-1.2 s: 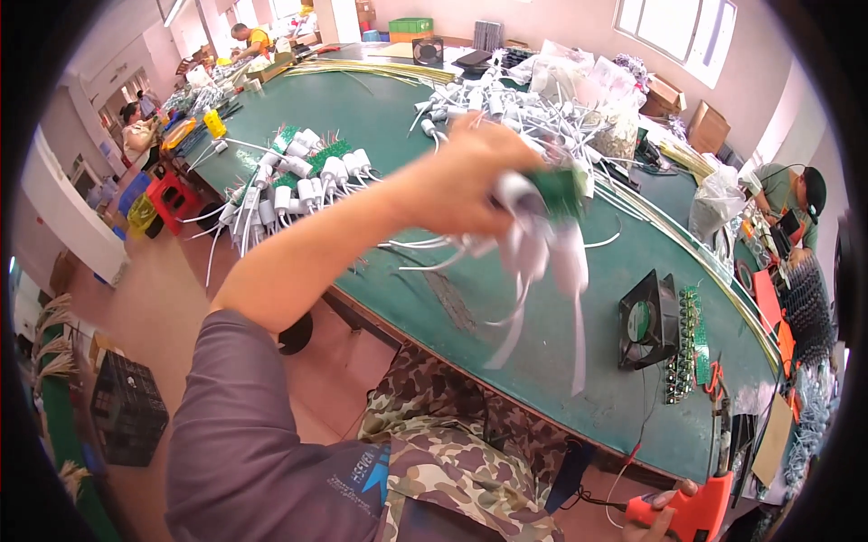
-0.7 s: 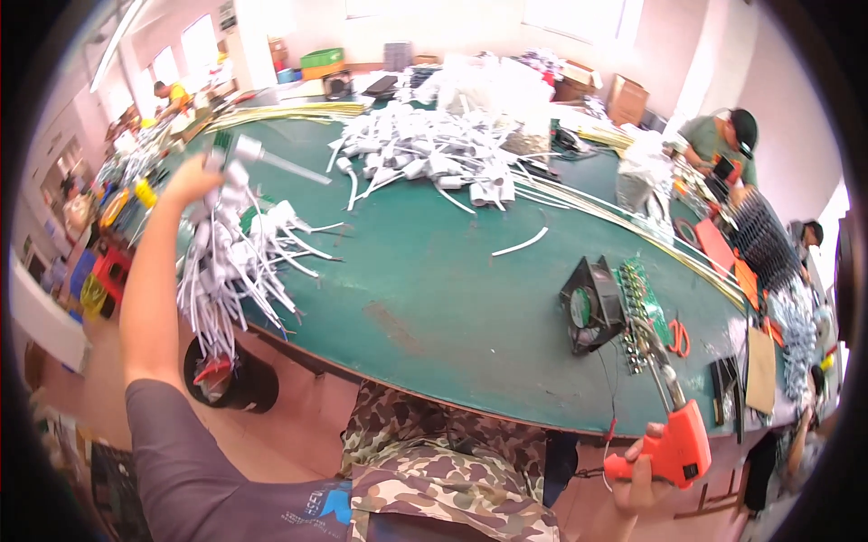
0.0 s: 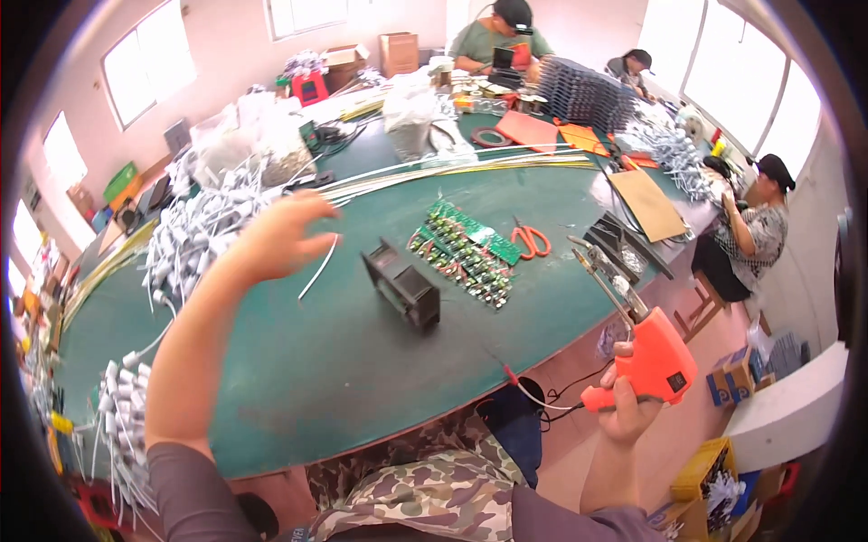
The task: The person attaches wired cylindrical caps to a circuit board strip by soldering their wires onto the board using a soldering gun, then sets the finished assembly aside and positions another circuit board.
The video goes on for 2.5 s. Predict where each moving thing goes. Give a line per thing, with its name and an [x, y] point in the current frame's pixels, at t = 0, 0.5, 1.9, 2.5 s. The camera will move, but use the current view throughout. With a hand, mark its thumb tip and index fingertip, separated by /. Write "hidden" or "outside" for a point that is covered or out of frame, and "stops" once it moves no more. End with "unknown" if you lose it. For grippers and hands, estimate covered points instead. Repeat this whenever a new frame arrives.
orange soldering gun: [655, 355] [664, 364] [590, 355] [586, 336]
green circuit board strip: [477, 233] [472, 245] [325, 348] [326, 356]
left hand: [307, 247]/[307, 224] [456, 246]/[469, 232] [342, 358]/[346, 351] [221, 223]/[210, 209]
right hand: [621, 386]/[634, 353] [641, 380]/[648, 358] [557, 386]/[574, 338] [552, 371]/[568, 328]

